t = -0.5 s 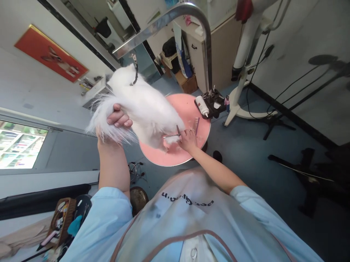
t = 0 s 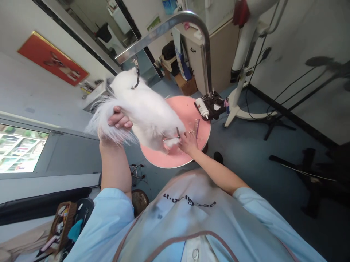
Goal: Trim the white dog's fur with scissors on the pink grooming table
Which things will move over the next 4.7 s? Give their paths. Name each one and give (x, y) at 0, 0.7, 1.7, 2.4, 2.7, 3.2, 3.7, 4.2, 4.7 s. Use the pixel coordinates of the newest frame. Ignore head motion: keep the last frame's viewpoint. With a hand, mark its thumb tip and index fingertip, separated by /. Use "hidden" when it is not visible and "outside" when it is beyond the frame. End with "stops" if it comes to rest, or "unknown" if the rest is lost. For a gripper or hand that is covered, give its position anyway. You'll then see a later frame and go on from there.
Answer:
grooming scissors: (179, 135) (180, 133) (174, 128) (179, 124) (173, 125) (181, 132) (177, 132) (176, 140) (179, 133)
fluffy white dog: (147, 111) (146, 110) (140, 109) (138, 108) (137, 108) (137, 107) (140, 106) (144, 108) (143, 107)
left hand: (109, 107)/(113, 109) (112, 104)/(113, 104) (102, 113)/(103, 116) (104, 116)/(104, 119) (105, 119)/(104, 122) (106, 117)/(105, 121) (104, 117)/(104, 121) (102, 118)/(104, 120) (102, 122)/(103, 123)
right hand: (181, 140)/(181, 136) (183, 140)/(183, 135) (182, 137)/(180, 131) (184, 131)/(180, 126) (186, 132)/(182, 127) (184, 136)/(182, 132) (183, 139)/(182, 136) (179, 142)/(178, 139) (182, 140)/(181, 136)

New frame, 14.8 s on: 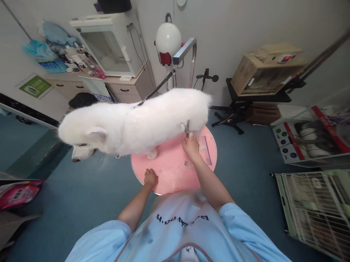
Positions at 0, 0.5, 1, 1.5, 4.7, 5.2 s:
grooming scissors: (188, 130) (191, 136) (190, 140) (179, 140) (201, 131) (193, 130)
right hand: (184, 140)/(186, 138) (181, 143)/(185, 140) (184, 142)/(186, 140) (175, 143)/(177, 140) (196, 138)/(197, 131) (191, 138)/(193, 134)

